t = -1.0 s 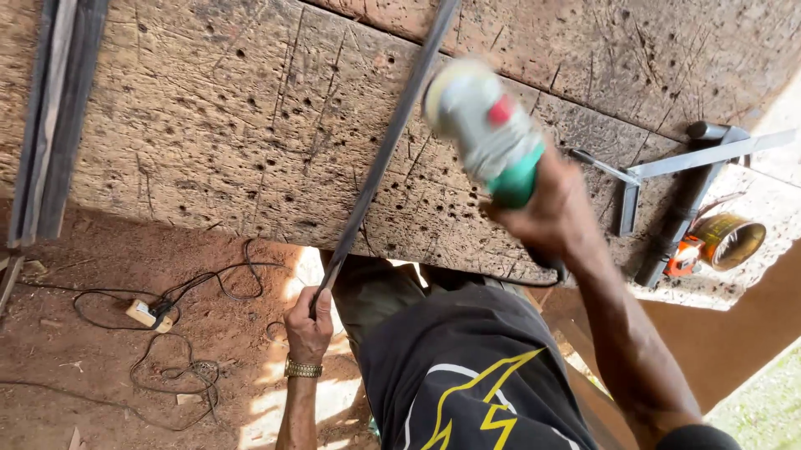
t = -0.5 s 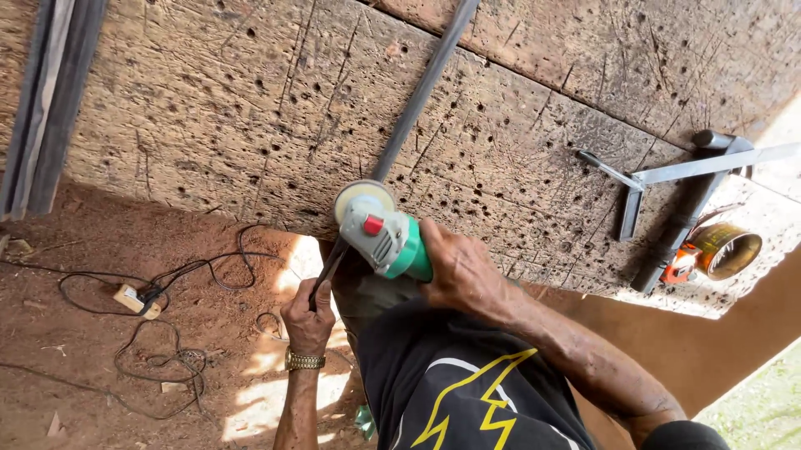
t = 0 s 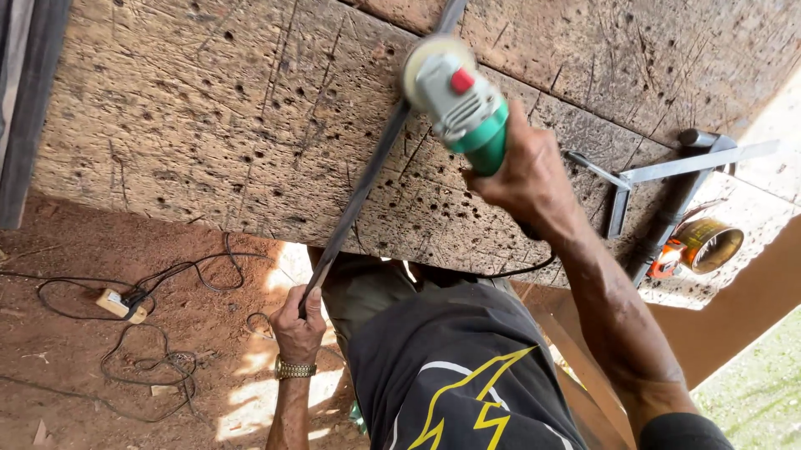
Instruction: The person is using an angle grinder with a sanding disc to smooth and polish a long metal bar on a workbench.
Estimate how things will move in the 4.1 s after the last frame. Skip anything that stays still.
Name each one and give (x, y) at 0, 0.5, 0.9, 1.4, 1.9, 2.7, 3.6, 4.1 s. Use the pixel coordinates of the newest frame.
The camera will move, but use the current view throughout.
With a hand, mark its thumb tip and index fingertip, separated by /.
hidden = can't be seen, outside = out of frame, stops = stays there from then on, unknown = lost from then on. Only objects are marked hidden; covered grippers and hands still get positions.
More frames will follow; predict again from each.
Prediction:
green and grey angle grinder: (473, 125) (394, 273) (432, 179) (461, 122) (391, 257) (482, 110) (558, 55) (561, 306)
long dark metal bar: (397, 121) (398, 104) (407, 93) (384, 126) (391, 100) (395, 110) (394, 101) (469, 97)
left hand: (317, 289)/(313, 290) (311, 286)/(309, 294) (310, 290)/(310, 300) (307, 291)/(308, 305) (300, 288)/(308, 311) (304, 289)/(302, 296) (306, 280)/(302, 284) (388, 129)/(409, 109)
right hand: (473, 170)/(492, 118) (423, 304)/(420, 258) (445, 219)/(449, 172) (472, 178)/(484, 111) (419, 290)/(416, 244) (478, 167)/(497, 103) (517, 112)/(567, 48) (518, 333)/(567, 297)

